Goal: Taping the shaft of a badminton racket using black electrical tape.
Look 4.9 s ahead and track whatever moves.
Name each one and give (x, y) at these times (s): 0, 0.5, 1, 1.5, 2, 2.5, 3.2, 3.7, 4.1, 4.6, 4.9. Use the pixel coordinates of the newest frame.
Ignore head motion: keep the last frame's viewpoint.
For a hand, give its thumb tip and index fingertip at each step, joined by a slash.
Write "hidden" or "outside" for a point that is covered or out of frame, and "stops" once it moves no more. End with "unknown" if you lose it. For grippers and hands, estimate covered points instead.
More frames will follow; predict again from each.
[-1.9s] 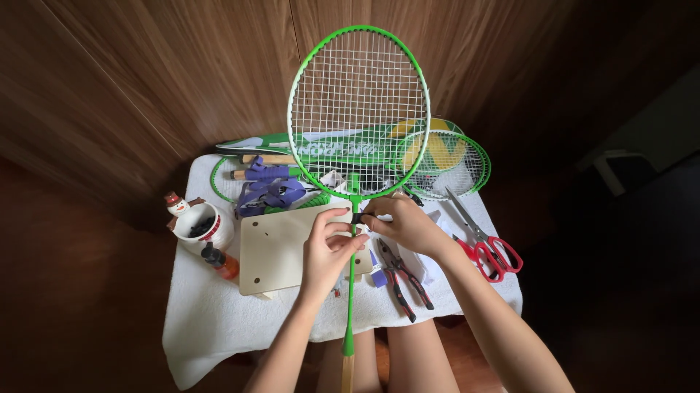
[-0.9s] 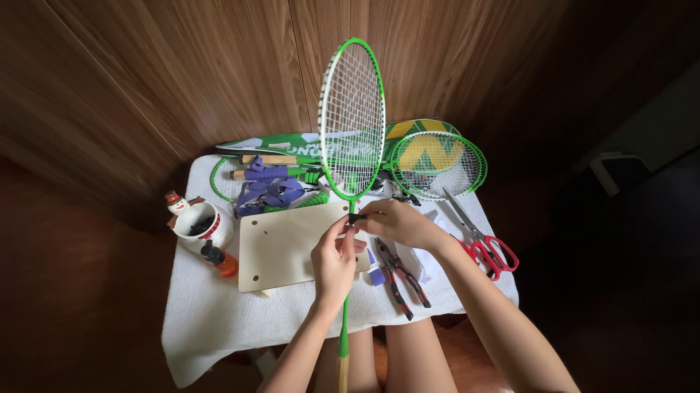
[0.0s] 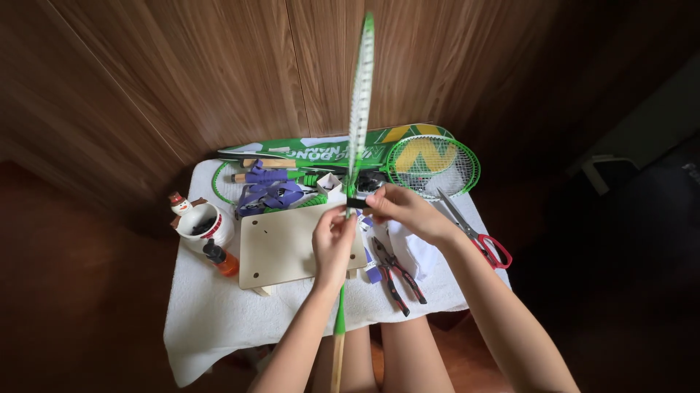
green and white badminton racket: (351, 190) (348, 177) (345, 183) (339, 184) (337, 184) (335, 187) (344, 190) (344, 180) (339, 186) (326, 187) (323, 186)
left hand: (355, 219)/(351, 210) (352, 209)/(350, 196) (340, 212)/(346, 200) (336, 212)/(343, 204) (336, 214)/(343, 205) (333, 216)/(345, 208) (350, 221)/(348, 210) (346, 212)/(353, 207) (339, 212)/(348, 209) (328, 215)/(337, 220) (342, 231)/(336, 220)
right hand: (371, 201)/(373, 210) (365, 207)/(380, 214) (358, 217)/(376, 222) (358, 219)/(375, 221) (360, 215)/(376, 218) (360, 214)/(377, 217) (367, 214)/(383, 220) (365, 212)/(381, 215) (358, 212)/(374, 218) stops

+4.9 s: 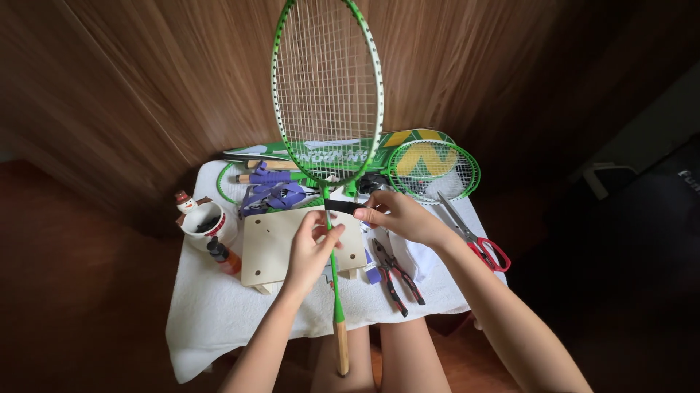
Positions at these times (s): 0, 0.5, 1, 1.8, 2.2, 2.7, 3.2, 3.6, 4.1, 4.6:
green and white badminton racket: (325, 187) (321, 184) (331, 177) (329, 184) (328, 185) (328, 184) (330, 189) (328, 189) (340, 173) (361, 114)
roll of black electrical tape: (369, 209) (360, 204) (366, 202) (363, 209) (364, 209) (362, 209) (363, 210) (360, 211) (358, 196) (379, 144)
left hand: (343, 230)/(337, 220) (333, 222)/(328, 217) (338, 218)/(339, 214) (341, 224)/(337, 221) (336, 222)/(336, 220) (332, 223)/(341, 223) (341, 226)/(338, 219) (338, 227)/(333, 226) (339, 209)/(344, 208) (356, 159)/(361, 163)
right hand: (357, 215)/(371, 219) (348, 212)/(362, 215) (354, 210)/(367, 211) (350, 218)/(364, 220) (350, 220)/(366, 217) (350, 220)/(365, 218) (352, 223)/(366, 218) (347, 224)/(363, 218) (350, 206)/(363, 205) (370, 159)/(383, 159)

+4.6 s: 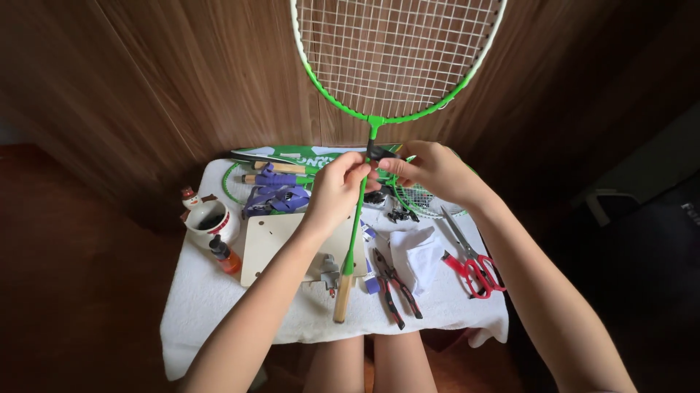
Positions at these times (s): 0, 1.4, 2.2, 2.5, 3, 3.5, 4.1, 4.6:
green and white badminton racket: (375, 123) (358, 119) (359, 123) (354, 120) (352, 128) (358, 127) (361, 127) (366, 133)
roll of black electrical tape: (392, 154) (379, 145) (384, 153) (384, 155) (393, 163) (397, 163) (394, 163) (388, 161)
left hand: (367, 167)/(371, 172) (357, 159)/(358, 156) (352, 164)/(365, 169) (358, 173)/(359, 174) (355, 176)/(360, 182) (359, 178)/(365, 181) (358, 178)/(366, 174) (355, 179)/(369, 185)
right hand: (382, 168)/(394, 170) (370, 154)/(382, 149) (372, 176)/(375, 143) (375, 174)/(380, 150) (384, 184)/(389, 161) (392, 182)/(388, 152) stops

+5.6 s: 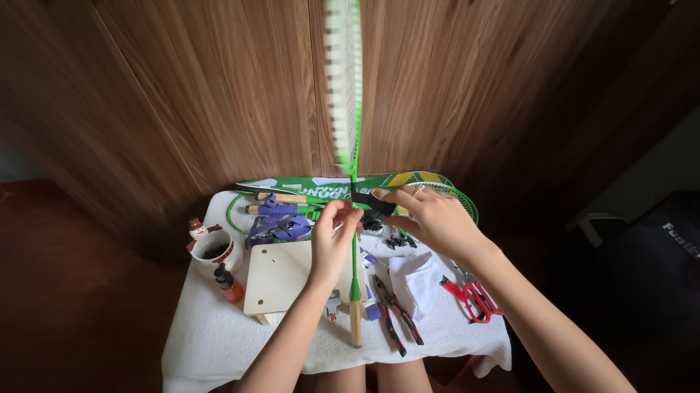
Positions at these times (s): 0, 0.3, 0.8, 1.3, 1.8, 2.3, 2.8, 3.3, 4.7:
right hand: (387, 223)/(380, 191) (382, 219)/(384, 196) (389, 214)/(381, 185) (395, 218)/(385, 190) (384, 223)/(377, 190) (394, 218)/(386, 191) (395, 223)/(387, 199) (398, 224)/(391, 197) (394, 220)/(398, 196)

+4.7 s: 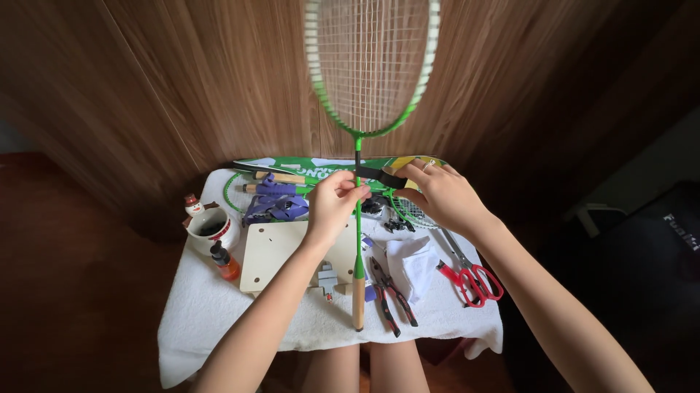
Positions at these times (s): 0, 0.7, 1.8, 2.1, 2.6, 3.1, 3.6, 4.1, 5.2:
roll of black electrical tape: (395, 177) (394, 178) (402, 176) (408, 182) (421, 187) (415, 185) (408, 184) (411, 184) (395, 186)
right hand: (396, 196)/(401, 173) (396, 198)/(399, 175) (404, 194)/(400, 170) (413, 209)/(407, 185) (407, 211)/(420, 184) (403, 206)/(412, 182) (397, 205)/(404, 178) (400, 205)/(406, 181) (392, 208)/(387, 179)

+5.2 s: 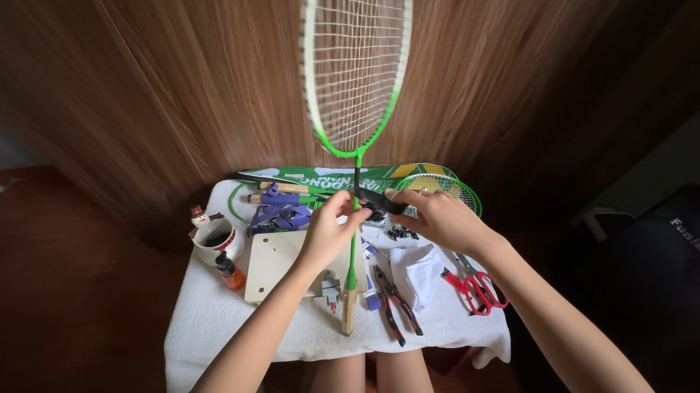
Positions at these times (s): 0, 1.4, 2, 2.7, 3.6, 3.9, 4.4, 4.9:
roll of black electrical tape: (397, 201) (382, 198) (385, 201) (394, 203) (423, 212) (420, 204) (413, 208) (411, 206)
left hand: (365, 210)/(361, 207) (350, 204)/(349, 201) (362, 211)/(352, 204) (364, 208)/(365, 206) (363, 208)/(361, 211) (370, 211)/(362, 206) (360, 210)/(352, 208) (361, 209)/(363, 205)
right hand: (395, 222)/(389, 194) (386, 224)/(379, 196) (389, 220)/(386, 202) (396, 227)/(392, 200) (411, 224)/(420, 206) (413, 224)/(417, 198) (408, 225)/(412, 201) (409, 220)/(412, 203)

